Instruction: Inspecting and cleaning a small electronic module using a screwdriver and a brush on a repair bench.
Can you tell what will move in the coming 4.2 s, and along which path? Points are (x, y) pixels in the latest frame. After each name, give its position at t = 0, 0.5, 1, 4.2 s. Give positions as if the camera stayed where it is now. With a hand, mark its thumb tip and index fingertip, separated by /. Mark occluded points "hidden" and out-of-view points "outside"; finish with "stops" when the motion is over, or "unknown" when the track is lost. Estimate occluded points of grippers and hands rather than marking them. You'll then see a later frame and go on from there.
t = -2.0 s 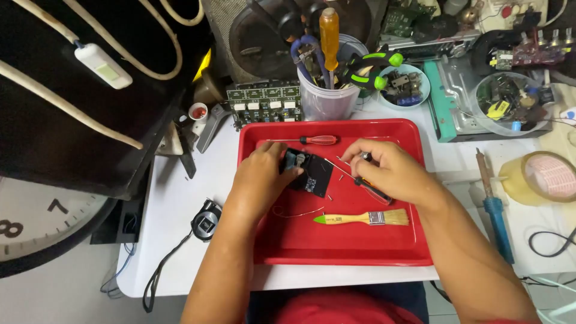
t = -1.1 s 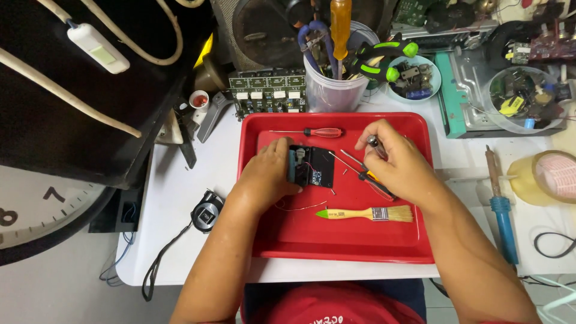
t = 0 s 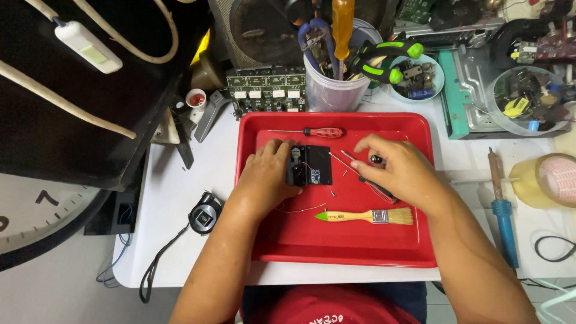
left hand: (295, 193)/(291, 143) (296, 197)/(290, 143) (300, 195)/(289, 137) (271, 310)/(282, 317)
right hand: (361, 171)/(354, 155) (361, 166)/(360, 153) (363, 162)/(361, 151) (449, 309)/(442, 299)

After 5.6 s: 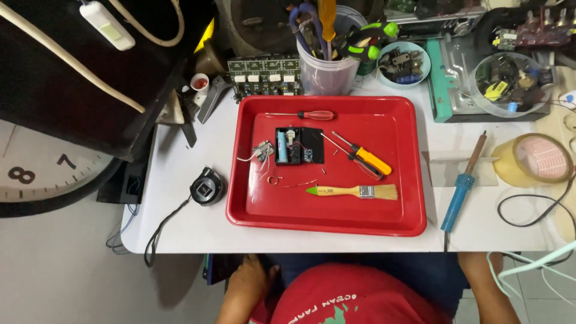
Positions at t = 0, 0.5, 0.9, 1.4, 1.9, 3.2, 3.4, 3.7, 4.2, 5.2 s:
small silver and black battery: hidden hidden hidden hidden hidden (447, 301) (447, 305) outside (438, 304) (442, 303)
right hand: (452, 284)/(460, 292) (435, 266)/(447, 269) unknown

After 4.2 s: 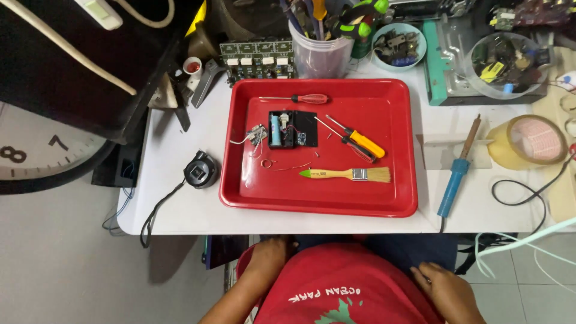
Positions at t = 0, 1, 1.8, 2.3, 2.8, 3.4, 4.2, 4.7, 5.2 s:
small silver and black battery: (428, 280) (431, 279) (432, 273) (434, 277) (423, 288) (415, 226) (402, 129) (402, 135) (400, 128)
left hand: (296, 246)/(289, 241) (298, 249)/(288, 250) (288, 217)/(280, 210) (334, 212)/(317, 195) (298, 252)/(296, 252) (316, 138)/(316, 119) (312, 136)/(315, 117) (333, 134)/(339, 120) (321, 160)/(324, 141)
right hand: (413, 273)/(421, 279) (417, 274)/(430, 280) (416, 266)/(431, 275) (418, 269)/(436, 279) (410, 280)/(394, 280) (388, 168)/(369, 145) (393, 121)/(378, 108) (397, 121)/(380, 110) (393, 111)/(378, 105)

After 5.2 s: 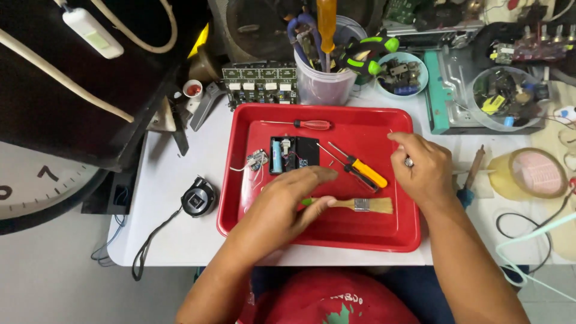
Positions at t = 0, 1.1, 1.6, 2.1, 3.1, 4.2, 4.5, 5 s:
small silver and black battery: (409, 162) (424, 161) (428, 153) (444, 192) (418, 195) (395, 119) (377, 118) (383, 121)
red plastic tray: (320, 175) (320, 175) (320, 175) (320, 175) (320, 173) (336, 174) stops
right hand: (401, 145)/(386, 138) (417, 144)/(402, 137) (417, 139)/(406, 131) (419, 186)/(409, 176) (401, 186)/(407, 170) (390, 120)/(392, 113) (371, 127)/(364, 114) (376, 131)/(369, 122)

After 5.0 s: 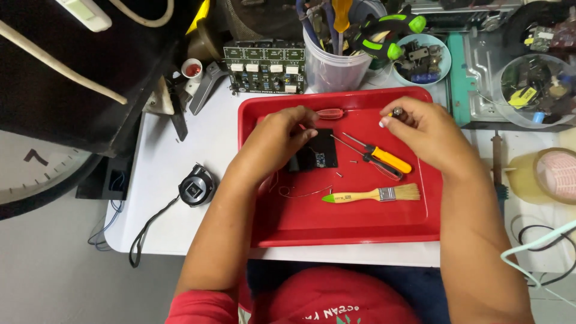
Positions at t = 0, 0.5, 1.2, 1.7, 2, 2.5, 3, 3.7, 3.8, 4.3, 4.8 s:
small silver and black battery: (399, 114) (382, 125) (381, 122) (380, 104) stops
left hand: (311, 137)/(316, 128) (276, 115)/(277, 108) (267, 117)/(271, 113) (264, 123)/(268, 122) (292, 151)/(289, 129) (306, 184)/(301, 125) (299, 182)/(297, 131) (302, 179)/(301, 127) (303, 181)/(302, 128) (311, 187)/(312, 124) (304, 190)/(302, 130)
right hand: (389, 125)/(381, 115) (384, 138)/(384, 127) (374, 123)/(378, 123) (358, 133)/(351, 129) (357, 136)/(348, 126) (368, 164)/(366, 162) (363, 167)/(360, 164) (360, 154)/(350, 147) (357, 155)/(348, 149) (348, 169)/(341, 133) (333, 180)/(326, 128)

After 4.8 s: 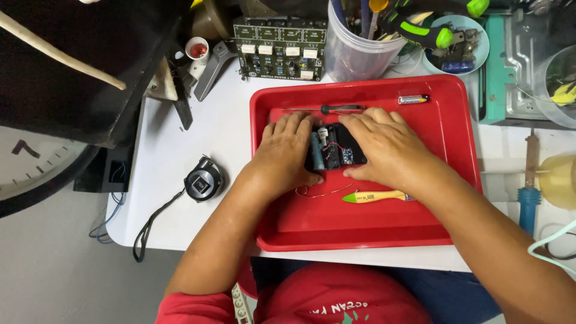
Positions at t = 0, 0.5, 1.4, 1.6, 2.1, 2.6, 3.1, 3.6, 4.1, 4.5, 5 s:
black electronic module with blue cell and open lid: (335, 147) (343, 137) (346, 134) (345, 136) (335, 130) (328, 122) (328, 123) (327, 122) (329, 125) (332, 125) (344, 130)
left hand: (317, 186)/(316, 122) (323, 170)/(328, 106) (317, 110)/(333, 119) (315, 107)/(351, 118) (303, 95)/(341, 115) (292, 86)/(339, 104) (292, 86)/(340, 104) (290, 87)/(335, 103) (291, 85)/(339, 104) (294, 88)/(338, 104) (338, 135)/(350, 108)
right hand: (348, 176)/(343, 120) (357, 165)/(355, 106) (357, 159)/(367, 92) (358, 161)/(364, 92) (346, 166)/(353, 93) (375, 107)/(372, 91) (389, 119)/(385, 96) (379, 153)/(379, 143) (373, 158)/(369, 149) (369, 162)/(375, 160) (374, 135)/(377, 89)

